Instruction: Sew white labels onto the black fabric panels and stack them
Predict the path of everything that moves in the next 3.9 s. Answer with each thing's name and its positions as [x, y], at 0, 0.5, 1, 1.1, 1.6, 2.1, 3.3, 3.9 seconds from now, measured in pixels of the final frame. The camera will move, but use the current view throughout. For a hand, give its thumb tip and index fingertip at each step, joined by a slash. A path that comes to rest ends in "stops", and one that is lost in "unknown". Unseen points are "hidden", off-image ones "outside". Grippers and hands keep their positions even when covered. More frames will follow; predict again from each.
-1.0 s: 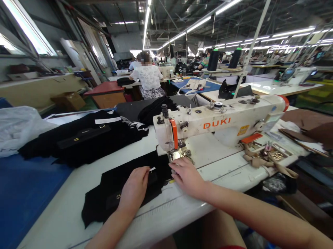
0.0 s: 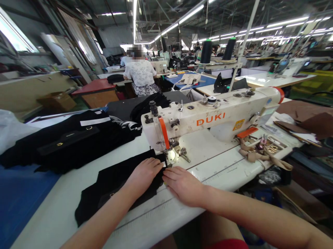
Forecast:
white label: [163, 165] [164, 164] [165, 163] [165, 164] [144, 168] [146, 165] [147, 164] [146, 158]
black fabric panel: [117, 185] [118, 185] [117, 185] [117, 185] [119, 185] [123, 182] [125, 181] [124, 175]
left hand: [156, 170]/[163, 168] [159, 168]/[165, 168] [159, 168]/[165, 167] [159, 168]/[165, 167] [162, 172]/[166, 166] [165, 169]/[167, 161] [166, 167]/[168, 160] [164, 163]/[166, 157]
right hand: [166, 187]/[162, 181] [167, 186]/[162, 182] [167, 186]/[162, 181] [167, 186]/[162, 181] [169, 171]/[168, 170] [171, 165]/[171, 165] stops

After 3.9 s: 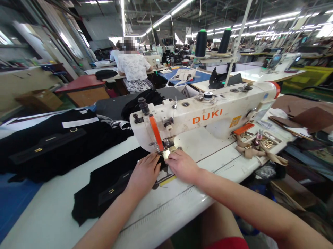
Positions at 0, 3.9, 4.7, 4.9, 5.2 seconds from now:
stack of black fabric panels: [137, 102] [129, 99] [63, 60] outside outside
left hand: [159, 165]/[161, 158] [141, 107]/[139, 106] [30, 39]/[27, 25] outside outside/[15, 130]

